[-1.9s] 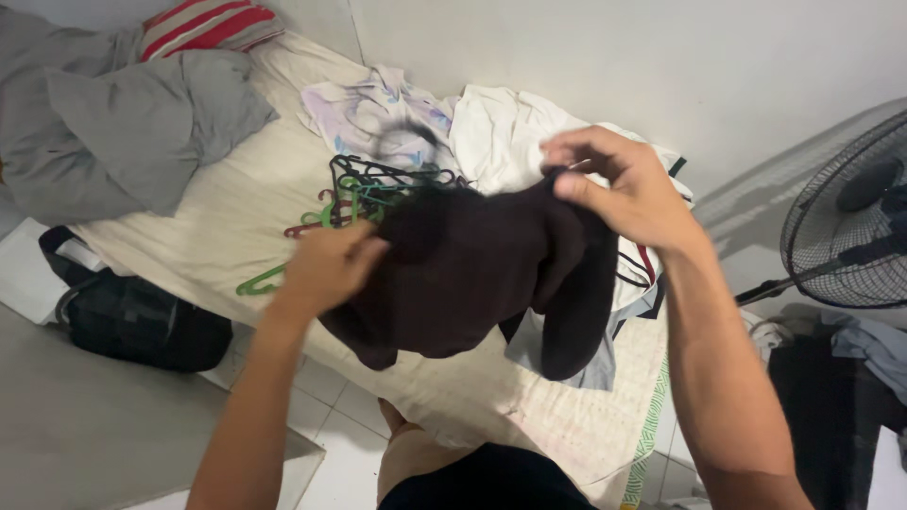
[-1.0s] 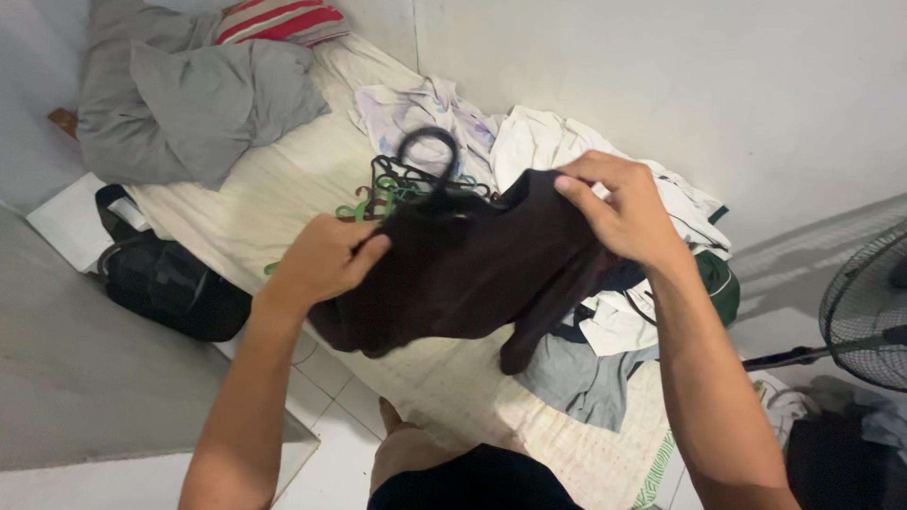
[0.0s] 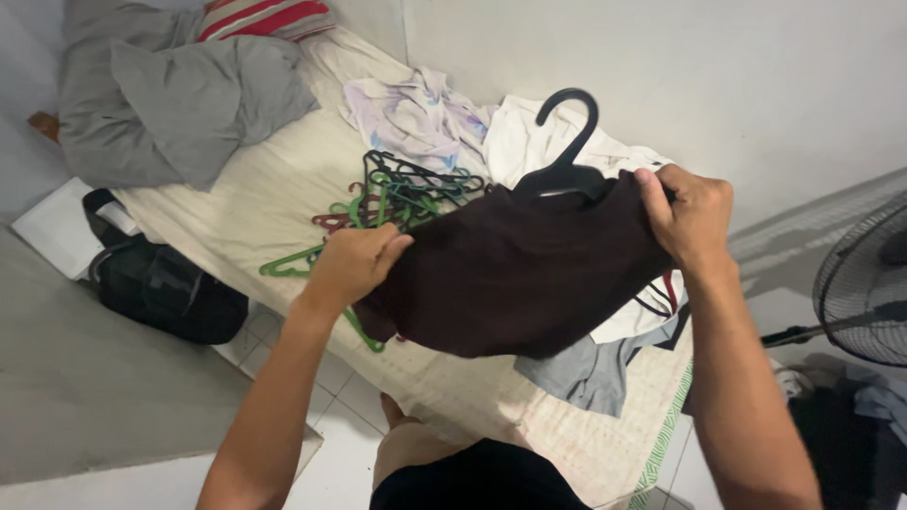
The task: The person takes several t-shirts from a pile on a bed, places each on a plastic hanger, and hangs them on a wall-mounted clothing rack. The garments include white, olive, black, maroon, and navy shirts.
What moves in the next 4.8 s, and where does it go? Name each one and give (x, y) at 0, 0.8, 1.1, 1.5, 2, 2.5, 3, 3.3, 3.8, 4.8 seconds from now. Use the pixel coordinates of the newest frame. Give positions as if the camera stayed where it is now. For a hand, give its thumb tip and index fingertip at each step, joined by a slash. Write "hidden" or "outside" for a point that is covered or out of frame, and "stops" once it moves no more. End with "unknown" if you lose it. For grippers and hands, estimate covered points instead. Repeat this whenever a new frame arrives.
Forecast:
dark brown long-sleeve shirt: (517, 276) (514, 310) (532, 272) (478, 258) (424, 271) (238, 386) outside outside outside hidden
wide black plastic hanger: (560, 173) (507, 182) (539, 169) (513, 150) (425, 179) (115, 312) outside outside outside hidden
left hand: (412, 241)/(388, 249) (525, 257)/(512, 214) (445, 202)/(428, 157) (418, 196)/(395, 180) (306, 223)/(291, 221) (52, 436)/(36, 421) outside outside unknown
right hand: (642, 169)/(658, 189) (511, 230)/(519, 207) (587, 216)/(579, 197) (605, 158)/(610, 170) (486, 178)/(513, 174) (294, 248)/(303, 232) (1, 412)/(39, 413) outside outside unknown

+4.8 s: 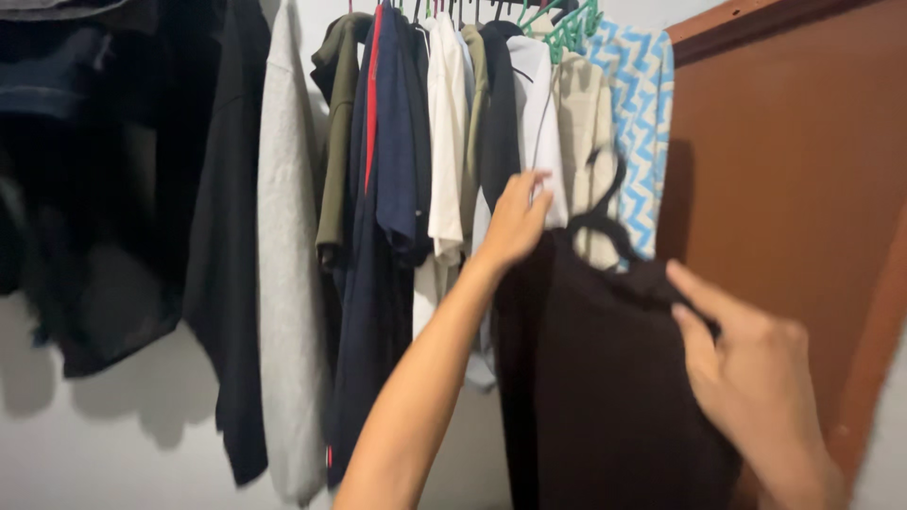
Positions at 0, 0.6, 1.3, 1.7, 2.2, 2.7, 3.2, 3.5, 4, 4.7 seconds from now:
dark brown long-sleeve shirt: (616, 390) (510, 220) (534, 229) (508, 240) (603, 293) hidden hidden hidden hidden hidden
wide black plastic hanger: (598, 222) (506, 42) (506, 5) hidden hidden hidden hidden hidden hidden hidden
left hand: (545, 195)/(545, 174) (444, 154)/(447, 137) (514, 85)/(510, 56) (513, 141)/(505, 107) (666, 375)/(662, 327) outside unknown
right hand: (681, 311)/(677, 271) (533, 72)/(527, 45) (511, 40)/(505, 30) (512, 122)/(525, 88) (654, 355)/(675, 334) outside unknown

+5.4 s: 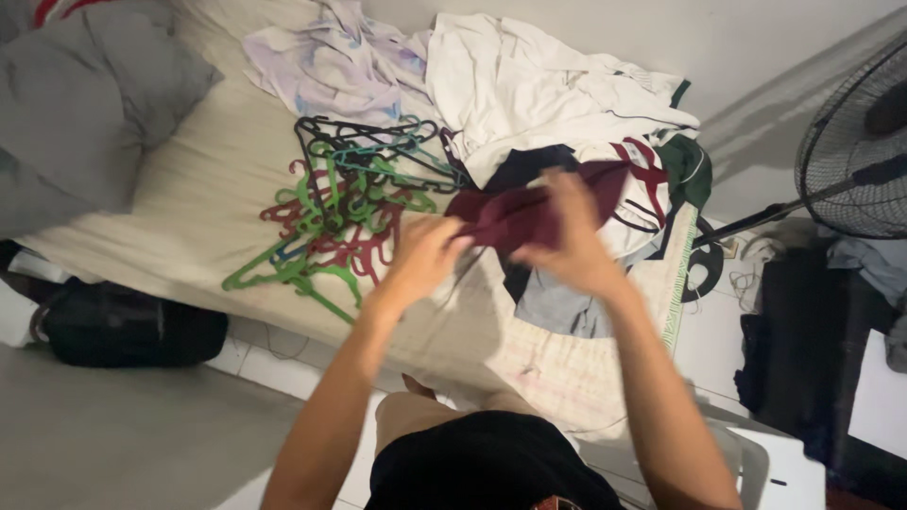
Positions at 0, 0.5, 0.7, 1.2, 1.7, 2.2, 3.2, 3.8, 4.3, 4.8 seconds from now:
maroon t-shirt: (524, 215) (588, 259) (601, 261) (558, 290) (536, 309) (449, 289) (324, 257) (303, 230) (317, 244) (336, 256)
thin black plastic hanger: hidden hidden hidden hidden hidden hidden (340, 155) (340, 155) (365, 181) (367, 230)
left hand: (471, 242)/(463, 228) (528, 296)/(520, 279) (514, 271)/(522, 279) (498, 235)/(509, 234) (508, 279)/(502, 265) (401, 282)/(370, 272) (296, 261)/(298, 256) (252, 231)/(262, 234) (272, 271)/(286, 286) (317, 285)/(329, 298)
right hand: (523, 251)/(551, 179) (636, 181)/(623, 166) (683, 169)/(675, 145) (593, 265)/(589, 253) (521, 280)/(504, 254) (490, 263)/(493, 265) (334, 246)/(337, 234) (352, 203)/(348, 205) (367, 227)/(374, 218) (412, 269)/(407, 237)

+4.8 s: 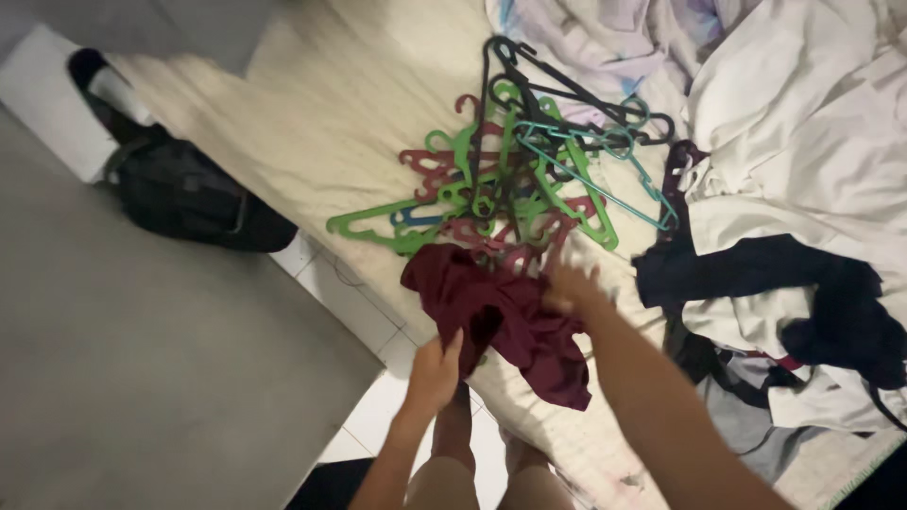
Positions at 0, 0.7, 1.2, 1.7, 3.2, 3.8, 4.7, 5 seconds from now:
maroon t-shirt: (503, 315) (538, 421) (527, 407) (579, 470) outside outside outside outside
thin black plastic hanger: (517, 234) (604, 370) (605, 350) outside outside outside outside outside
left hand: (458, 331)/(461, 341) (511, 423)/(506, 423) (493, 432)/(492, 434) (531, 392)/(514, 381) outside outside outside outside
right hand: (545, 302)/(554, 255) (592, 401)/(584, 397) (598, 339)/(608, 325) outside/(707, 493) outside outside outside outside

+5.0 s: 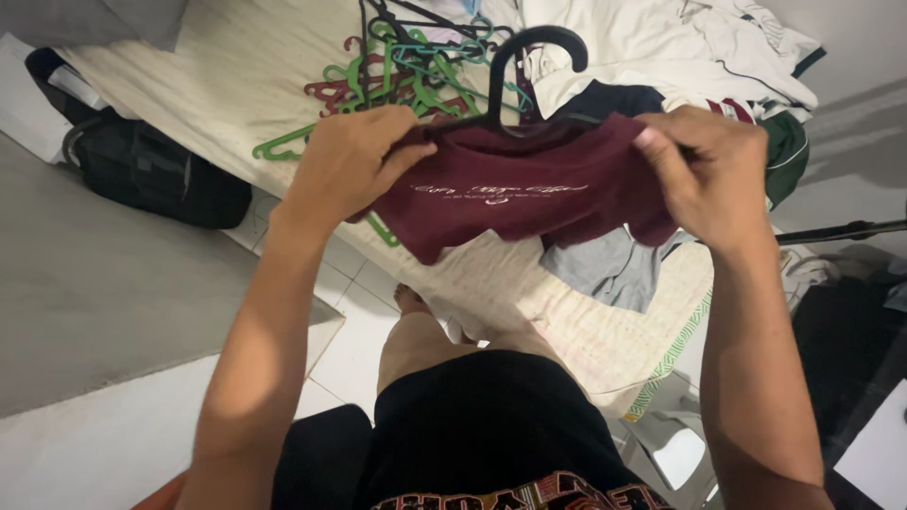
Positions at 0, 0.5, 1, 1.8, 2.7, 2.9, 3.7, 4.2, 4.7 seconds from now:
maroon t-shirt: (517, 187) (493, 198) (365, 223) outside outside outside outside outside hidden
thin black plastic hanger: (507, 123) (495, 133) (309, 136) outside outside outside outside hidden hidden
left hand: (433, 150)/(408, 134) (416, 156)/(384, 129) (199, 230)/(182, 255) outside outside outside outside unknown
right hand: (643, 130)/(640, 126) (577, 147)/(587, 131) (475, 83)/(476, 62) outside outside outside outside outside unknown

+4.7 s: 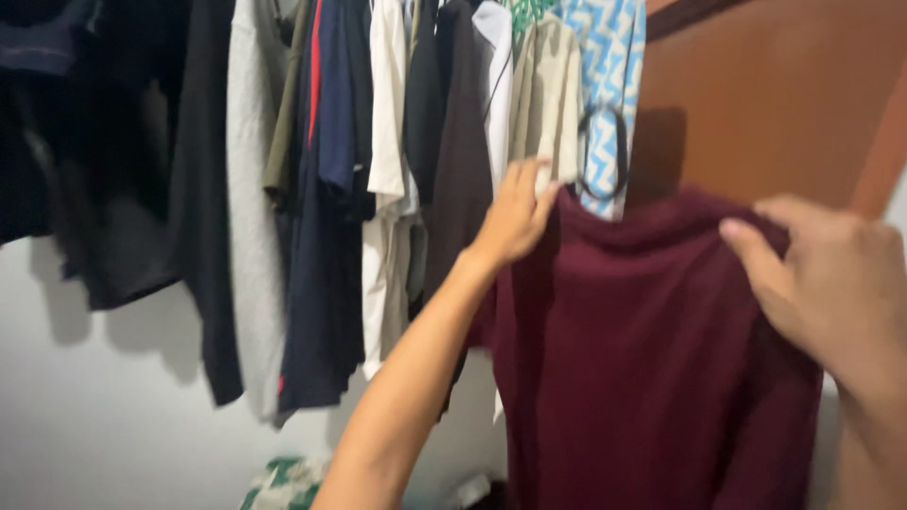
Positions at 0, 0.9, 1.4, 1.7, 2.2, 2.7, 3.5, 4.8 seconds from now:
dark brown long-sleeve shirt: (456, 170) (456, 170) (401, 197) (390, 190) (416, 244) (416, 244) hidden hidden
maroon t-shirt: (652, 361) (548, 217) (511, 165) (488, 160) (458, 154) (532, 193) hidden hidden
thin black plastic hanger: (602, 191) (520, 38) outside hidden hidden hidden hidden hidden
left hand: (551, 187)/(545, 162) (468, 29)/(480, 12) (437, 48)/(425, 28) (408, 56)/(395, 38) (437, 84)/(434, 60) (552, 217)/(552, 247) unknown

